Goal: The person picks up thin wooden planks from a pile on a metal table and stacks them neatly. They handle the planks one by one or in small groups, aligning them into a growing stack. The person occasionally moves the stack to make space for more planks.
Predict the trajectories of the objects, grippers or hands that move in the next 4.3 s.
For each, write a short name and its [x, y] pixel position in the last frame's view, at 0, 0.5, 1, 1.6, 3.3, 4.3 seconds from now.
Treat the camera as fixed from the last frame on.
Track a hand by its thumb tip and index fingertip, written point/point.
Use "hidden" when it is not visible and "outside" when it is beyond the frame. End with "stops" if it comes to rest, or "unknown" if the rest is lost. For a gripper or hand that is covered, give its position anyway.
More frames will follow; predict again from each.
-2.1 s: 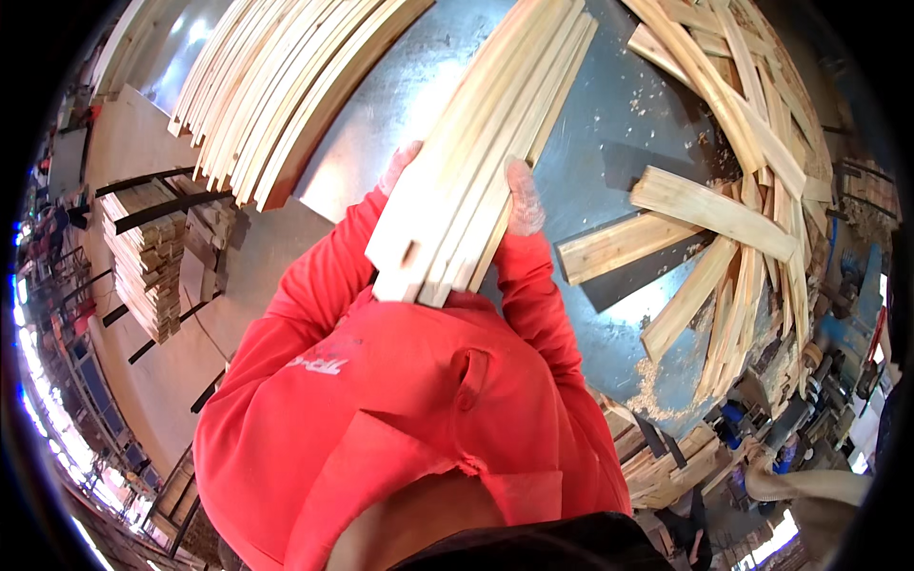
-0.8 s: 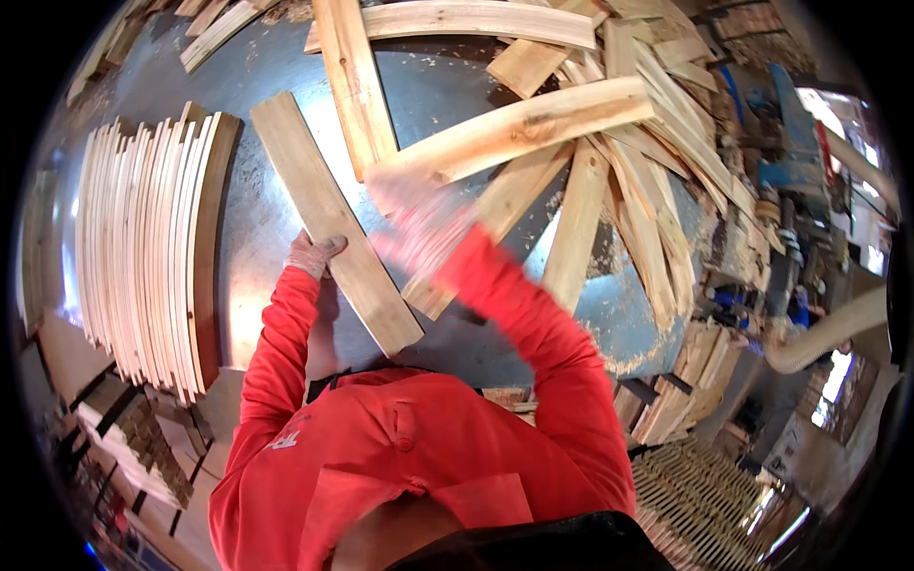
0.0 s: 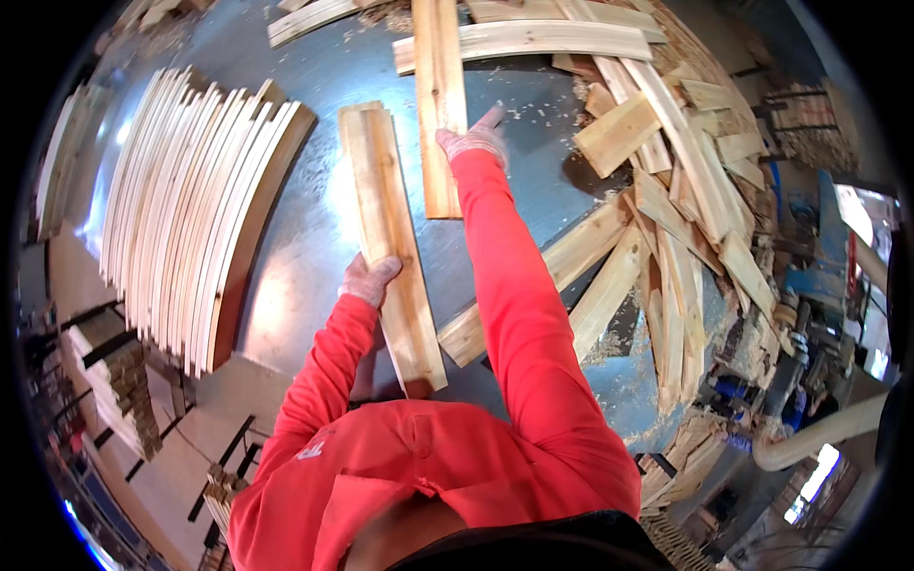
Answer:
bunch of wooden planks: [388, 243] [395, 220] [396, 215] [382, 249] [347, 233] [359, 207]
pale wooden plank: [521, 39] [521, 39] [521, 39] [521, 39] [369, 70] hidden
pair of wooden planks: hidden hidden [621, 71] [632, 289] hidden hidden
left hand: [394, 259]/[387, 249] [390, 247]/[378, 230] [395, 243]/[382, 228] [393, 270]/[380, 256] [366, 282]/[302, 243] [392, 236]/[339, 185]
right hand: [449, 117]/[492, 105] [632, 133]/[655, 126] [573, 104]/[638, 101] [521, 361]/[566, 336] [432, 138]/[465, 78] [432, 193]/[420, 202]

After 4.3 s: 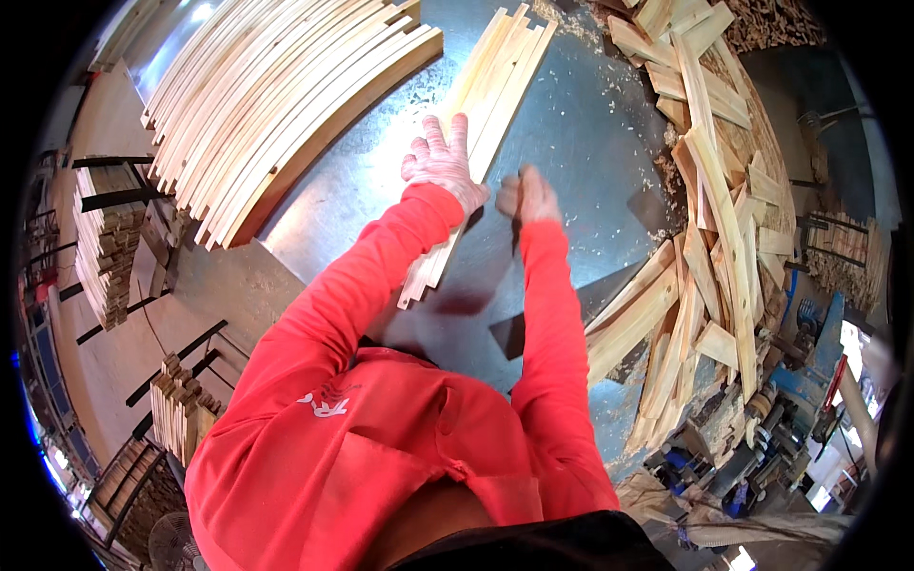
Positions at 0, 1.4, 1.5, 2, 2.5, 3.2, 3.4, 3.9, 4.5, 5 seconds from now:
bunch of wooden planks: [471, 143] [419, 127] [438, 119] hidden hidden hidden hidden hidden hidden hidden
thin wooden plank: hidden [677, 129] [665, 113] [605, 229] [587, 22] hidden hidden hidden hidden hidden
bunch of knotty wooden planks: hidden [707, 102] [707, 102] [707, 102] [690, 107] [722, 210] [732, 191] [733, 196] [559, 177] [495, 196]
wide pale wooden plank: hidden hidden hidden hidden [737, 302] [715, 246] [719, 240] [728, 235] [684, 221] [637, 233]
thin wooden plank: hidden hidden hidden hidden hidden [702, 96] [689, 94] [723, 99] hidden hidden
left hand: [484, 184]/[454, 116] [410, 206]/[396, 148] [474, 213]/[468, 145] [577, 189]/[594, 177] [597, 24]/[585, 1] [662, 78]/[670, 63] [633, 51]/[649, 37] [680, 96]/[680, 76] [514, 216]/[504, 196] [454, 241]/[421, 190]
right hand: [527, 166]/[507, 169] [688, 167]/[712, 139] [690, 156]/[695, 136] [674, 219]/[683, 197] [667, 146]/[688, 145] [688, 262]/[662, 220] [692, 274]/[657, 226] [689, 275]/[660, 226] [548, 239]/[583, 208] [654, 213]/[653, 201]

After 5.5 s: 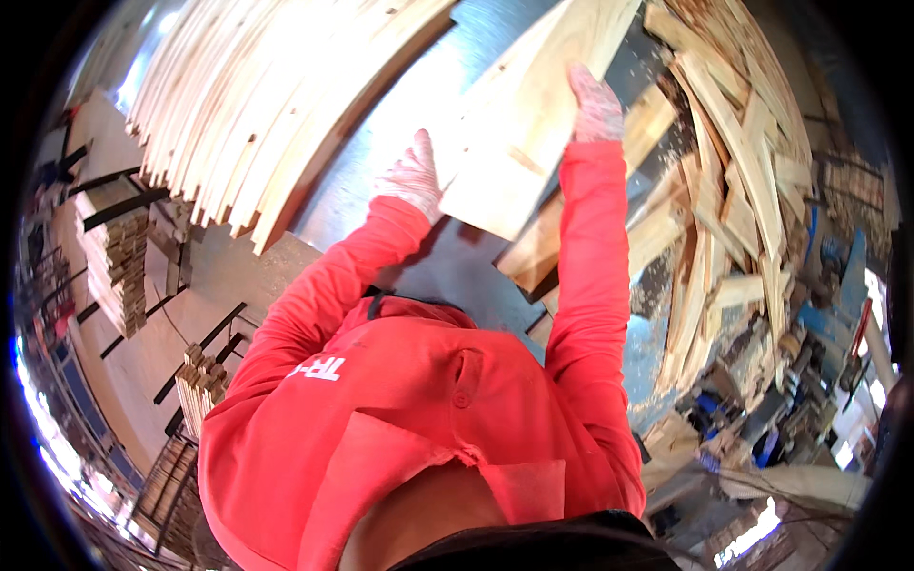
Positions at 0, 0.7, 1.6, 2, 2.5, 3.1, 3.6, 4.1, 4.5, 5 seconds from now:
bunch of knotty wooden planks: [464, 114] [494, 115] [498, 123] [496, 126] [513, 104] [496, 113] [496, 130] [490, 171] [492, 175] [473, 166]
wide pale wooden plank: [536, 114] [320, 44] stops
thin wooden plank: [564, 214] [540, 149] hidden hidden hidden hidden hidden hidden hidden hidden
brownish wooden plank: hidden hidden [655, 144] [624, 158] hidden hidden hidden hidden hidden hidden
pale wooden plank: hidden hidden [780, 221] [780, 221] [768, 60] [683, 155] hidden hidden hidden hidden
left hand: [453, 184]/[421, 133] [459, 193]/[419, 132] [455, 205]/[428, 132] [455, 207]/[428, 135] [460, 208]/[434, 138] [457, 209]/[429, 138] [462, 225]/[430, 150] [444, 202]/[467, 167] [439, 184]/[450, 179] [360, 221]/[379, 211]
right hand: [559, 77]/[554, 61] [515, 150]/[558, 148] [609, 134]/[676, 145] [588, 171]/[613, 167] [737, 9]/[775, 20] [712, 178]/[667, 146] [465, 219]/[464, 217] [562, 190]/[515, 167] [510, 183]/[501, 168] [457, 206]/[485, 168]

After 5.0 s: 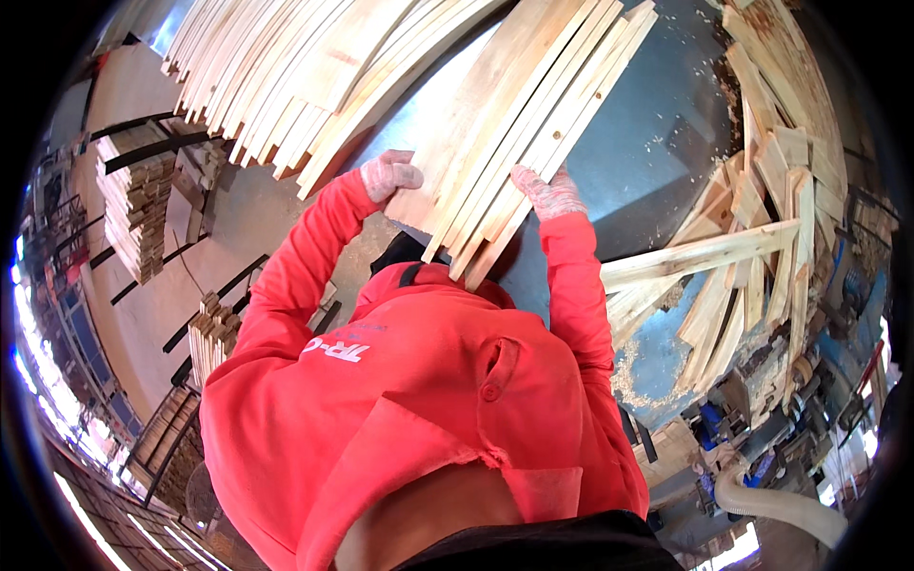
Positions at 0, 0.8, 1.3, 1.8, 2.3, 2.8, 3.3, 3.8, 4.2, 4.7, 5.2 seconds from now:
large row of stacked planks: [300, 64] [300, 64] [335, 43] [263, 14] outside outside outside outside outside outside outside
bunch of knotty wooden planks: [536, 136] [484, 97] [461, 95] [371, 42] outside hidden hidden hidden hidden hidden hidden
wide wooden plank: [478, 107] [381, 10] [349, 15] [241, 20] outside outside outside outside hidden hidden hidden
left hand: [412, 179]/[431, 171] [342, 62]/[307, 36] [334, 65]/[301, 22] [233, 35]/[200, 16] [208, 44]/[182, 31] [206, 41]/[191, 37] [205, 47]/[197, 44] [196, 45]/[198, 47] unknown
right hand: [514, 174]/[544, 140] [458, 143]/[502, 105] [415, 121]/[465, 101] [353, 48]/[365, 44] [256, 4]/outside [358, 24]/[381, 14] [270, 15]/[305, 4] [242, 17]/outside [239, 24]/outside [230, 35]/[272, 13] outside

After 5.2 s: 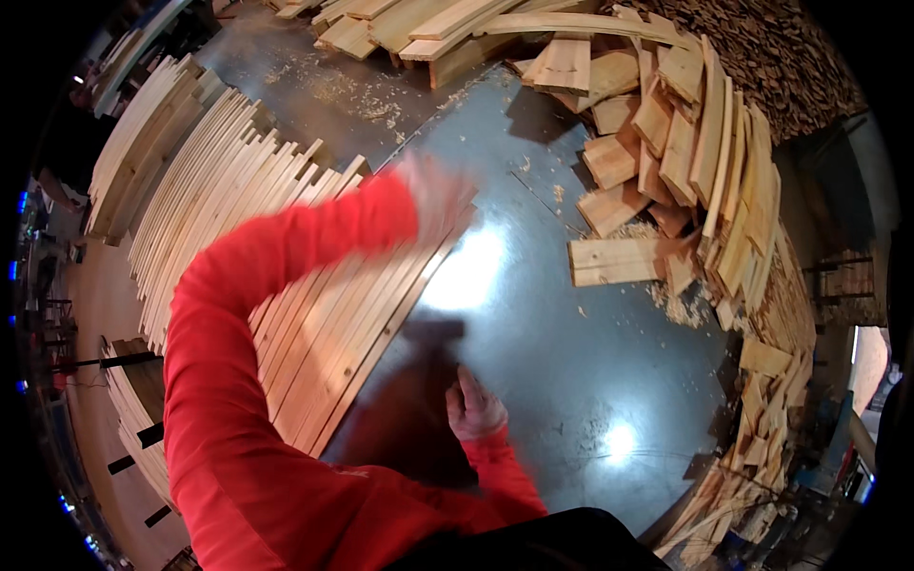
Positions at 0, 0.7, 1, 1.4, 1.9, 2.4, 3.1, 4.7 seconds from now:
thin wooden plank: [478, 11] [449, 19] [487, 13] [638, 42] hidden hidden hidden hidden
small bunch of wooden planks: [698, 538] [698, 538] [698, 538] [698, 538] [698, 538] [695, 545] [627, 547] [599, 480]
left hand: [455, 228]/[448, 203] [440, 22]/outside [476, 22]/[471, 19] [625, 32]/[616, 28] [553, 314]/[574, 293] [618, 543]/[614, 528] [585, 544]/[586, 530] [518, 519]/[504, 505]
right hand: [457, 391]/[464, 367] [457, 403]/[462, 384] [456, 400]/[461, 381] [449, 387]/[461, 371] [547, 454]/[557, 445] [631, 546]/[652, 544] [617, 565]/[650, 556] [684, 512]/[718, 488]

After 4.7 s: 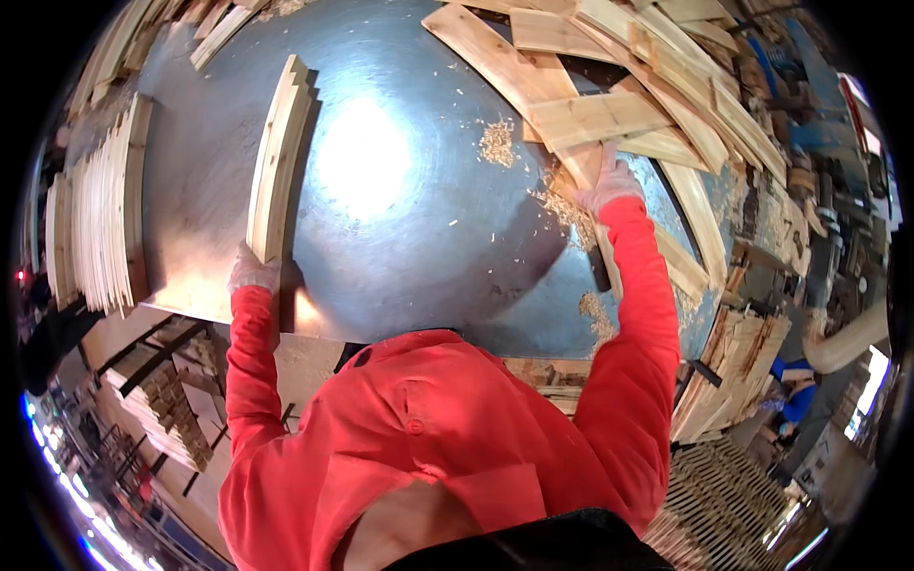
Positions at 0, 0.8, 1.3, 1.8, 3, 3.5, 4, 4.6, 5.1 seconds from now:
small bunch of wooden planks: [278, 164] [274, 208] [277, 192] [230, 188] hidden hidden hidden hidden hidden
loose heap of wooden planks: [643, 93] [643, 93] [643, 93] [643, 93] [643, 93] [642, 117] [590, 173] [576, 204] [558, 219]
thin wooden plank: hidden hidden hidden hidden hidden [664, 122] [600, 150] [585, 167] [468, 189]
left hand: [272, 260]/[246, 246] [324, 258]/[275, 222] [285, 233]/[301, 234] [292, 238]/[243, 224] [599, 11]/outside [657, 94]/[632, 49] [551, 250]/[516, 186] [545, 207]/[507, 167] [481, 211]/[463, 203]
right hand: [571, 198]/[614, 147] [325, 302]/[348, 265] [320, 271]/[337, 227] [357, 278]/[368, 230] [636, 150]/[625, 144] [637, 145]/[638, 139] [592, 231]/[591, 221] [592, 264]/[610, 229] [540, 238]/[604, 203]

